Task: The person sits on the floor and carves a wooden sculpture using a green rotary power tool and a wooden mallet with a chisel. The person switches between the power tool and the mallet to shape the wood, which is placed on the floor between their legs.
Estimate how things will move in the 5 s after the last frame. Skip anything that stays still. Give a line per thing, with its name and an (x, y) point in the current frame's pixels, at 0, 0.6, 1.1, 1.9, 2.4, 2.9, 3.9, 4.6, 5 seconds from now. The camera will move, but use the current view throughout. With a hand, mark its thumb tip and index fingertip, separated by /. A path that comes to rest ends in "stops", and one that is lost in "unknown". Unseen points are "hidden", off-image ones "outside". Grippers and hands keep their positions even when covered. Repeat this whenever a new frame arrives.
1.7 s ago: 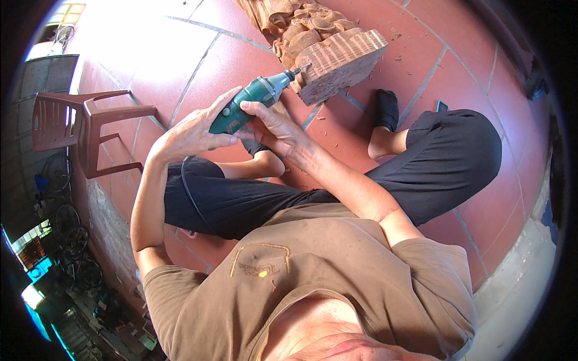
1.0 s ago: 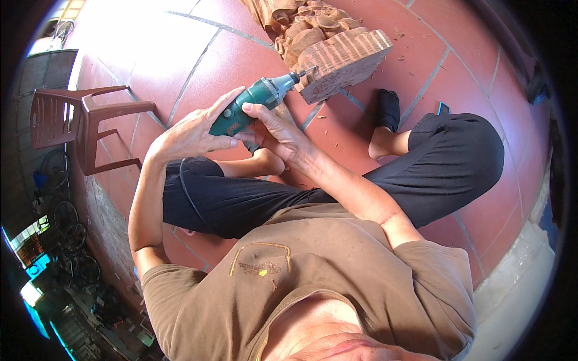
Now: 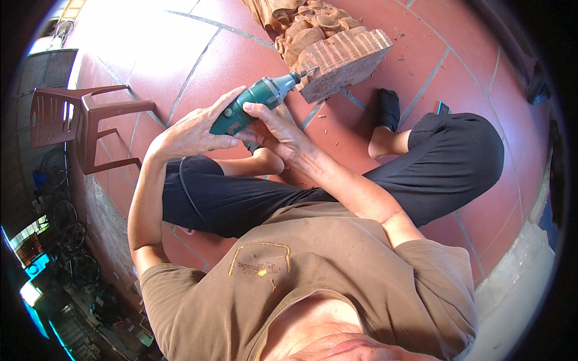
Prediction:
green rotary power tool: (253, 103) (253, 104) (248, 98) (202, 156) (201, 188) (196, 208) (192, 176) (183, 203) (209, 196)
left hand: (235, 144)/(242, 89) (230, 143)/(243, 87) (235, 140)/(236, 85) (202, 183)/(193, 161) (215, 188)/(199, 170) (210, 197)/(202, 181) (248, 219)/(201, 169) (211, 187)/(209, 188) (230, 184)/(228, 187)
right hand: (246, 105)/(239, 97) (245, 108)/(239, 99) (240, 100)/(233, 95) (224, 79)/(208, 102) (222, 85)/(209, 112) (220, 88)/(206, 114) (193, 215)/(184, 172) outside unknown

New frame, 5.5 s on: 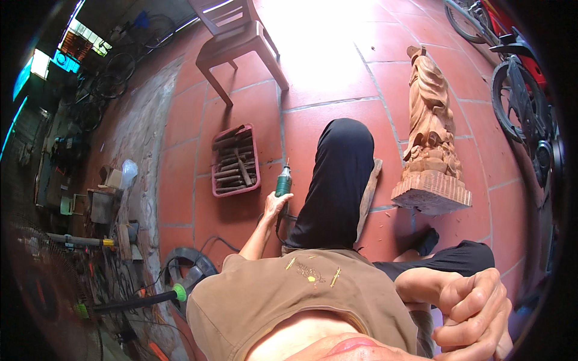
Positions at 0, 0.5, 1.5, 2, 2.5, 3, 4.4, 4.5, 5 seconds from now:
green rotary power tool: (284, 186) (278, 180) (274, 184) (276, 179) (269, 192) stops
carved wooden sculpture: (431, 131) (431, 131) (431, 131) (431, 131) (431, 131) (433, 143) (433, 153) (432, 153) (435, 157)
left hand: (291, 195)/(285, 197) (286, 189)/(279, 191) (281, 195)/(269, 190) (281, 184)/(268, 176) (312, 93)/(304, 78) (452, 92)/(455, 79) (445, 100)/(444, 97) (444, 102)/(443, 98) (444, 112)/(446, 107)
right hand: (439, 359)/outside outside unknown

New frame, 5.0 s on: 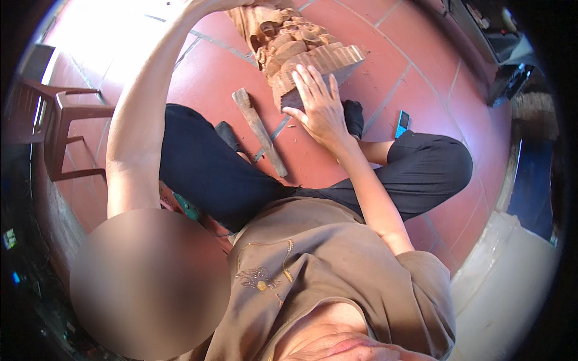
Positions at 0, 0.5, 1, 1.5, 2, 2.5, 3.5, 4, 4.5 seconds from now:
carved wooden sculpture: (284, 41) (276, 35) (274, 30) (274, 27) (270, 27) stops
left hand: outside (276, 58)/(297, 32) (292, 87)/(315, 56) (293, 87)/(315, 55) (290, 102)/(325, 62) (291, 100)/(324, 71) (285, 94)/(322, 61) unknown
right hand: (286, 111)/(296, 72) (313, 73)/(326, 48) (350, 60)/(370, 51) (350, 53)/(364, 44) (418, 37)/(412, 22) (381, 147)/(381, 144) (399, 144)/(402, 131) (399, 141)/(400, 130) (399, 137)/(399, 128)

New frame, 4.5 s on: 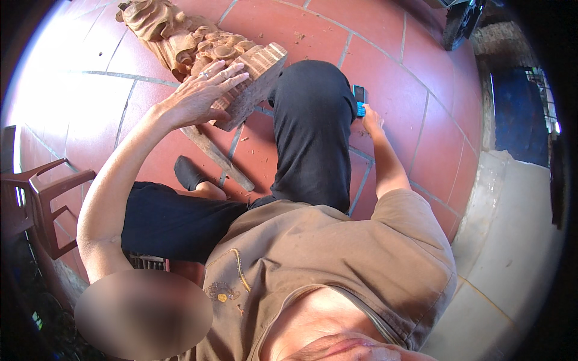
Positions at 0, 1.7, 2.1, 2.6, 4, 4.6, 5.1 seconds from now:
wooden mallet stick: (217, 157) (217, 157) (217, 157) (217, 157) (207, 149) (224, 144) (225, 126)
left hand: (225, 118)/(246, 73) (160, 142)/(159, 118) (190, 164)/(184, 152) (218, 168)/(208, 165) (216, 142)/(221, 149) (237, 129)/(241, 131) (250, 128)/(240, 132)
right hand: (366, 113)/(363, 105) (308, 112)/(306, 108) (318, 13)/(311, 6) (118, 104)/(113, 90) outside (210, 2)/outside (206, 36)/(203, 33)

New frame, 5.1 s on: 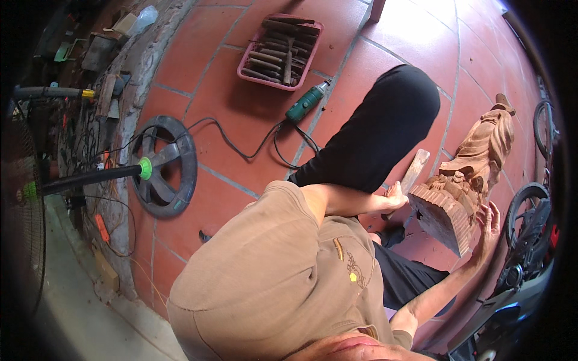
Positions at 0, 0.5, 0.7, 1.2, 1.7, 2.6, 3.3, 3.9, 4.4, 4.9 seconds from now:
wooden mallet stick: (407, 182) (399, 177) (396, 180) (396, 180) (396, 180) (396, 180) (396, 180) (389, 176) (398, 172) (406, 169)
wood-handled chisel: hidden hidden hidden hidden hidden (481, 108) (521, 231) (511, 201) (504, 165) (498, 159)
left hand: (399, 203)/(394, 190) (382, 196)/(386, 184) (417, 207)/(422, 197) (324, 40)/(322, 33) (285, 72)/(279, 55) (472, 101)/(474, 91) (419, 174)/(418, 158) (379, 185)/(380, 165) (393, 181)/(389, 167) (407, 178)/(399, 172)
right hand: (488, 209)/(488, 202) (483, 200)/(483, 192) (486, 202)/(487, 194) (494, 211)/(494, 202) (502, 239)/(501, 232) (502, 214)/(511, 207) (518, 223)/(518, 215) (514, 199)/(518, 191) (501, 164)/(504, 157) (493, 163)/(495, 154)

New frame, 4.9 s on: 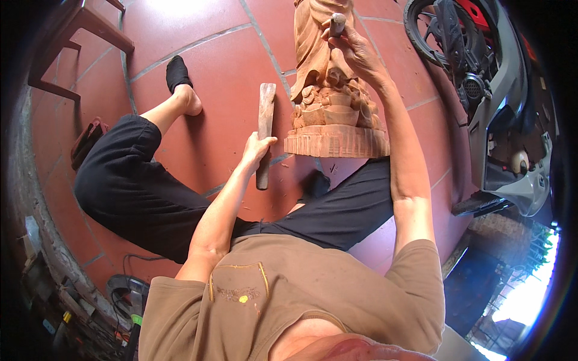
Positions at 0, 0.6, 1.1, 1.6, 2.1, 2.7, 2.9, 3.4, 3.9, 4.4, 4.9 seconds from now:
wooden mallet stick: (265, 135) (280, 75) (287, 76) (293, 78) (273, 81) (280, 89) (278, 88) (278, 95) (277, 96) (287, 101) (282, 101)
wood-handled chisel: (336, 28) (332, 28) (326, 27) (330, 36) (319, 33) (326, 39) (326, 37) (320, 46) (316, 50) (317, 53) (317, 56)
left hand: (275, 139)/(266, 139) (294, 101)/(281, 87) (301, 103)/(284, 78) (306, 107)/(290, 82) (294, 98)/(281, 86) (301, 107)/(286, 88) (300, 106)/(285, 87) (293, 110)/(281, 94) (296, 112)/(283, 99) (301, 121)/(286, 105) (297, 121)/(282, 107)
right hand: (334, 38)/(327, 28) (327, 37)/(324, 25) (323, 40)/(320, 24) (321, 43)/(320, 25) (318, 46)/(316, 33) (321, 50)/(315, 35) (322, 50)/(317, 36) (317, 56)/(311, 39) (313, 61)/(311, 49) (316, 65)/(308, 46) (314, 69)/(308, 56)

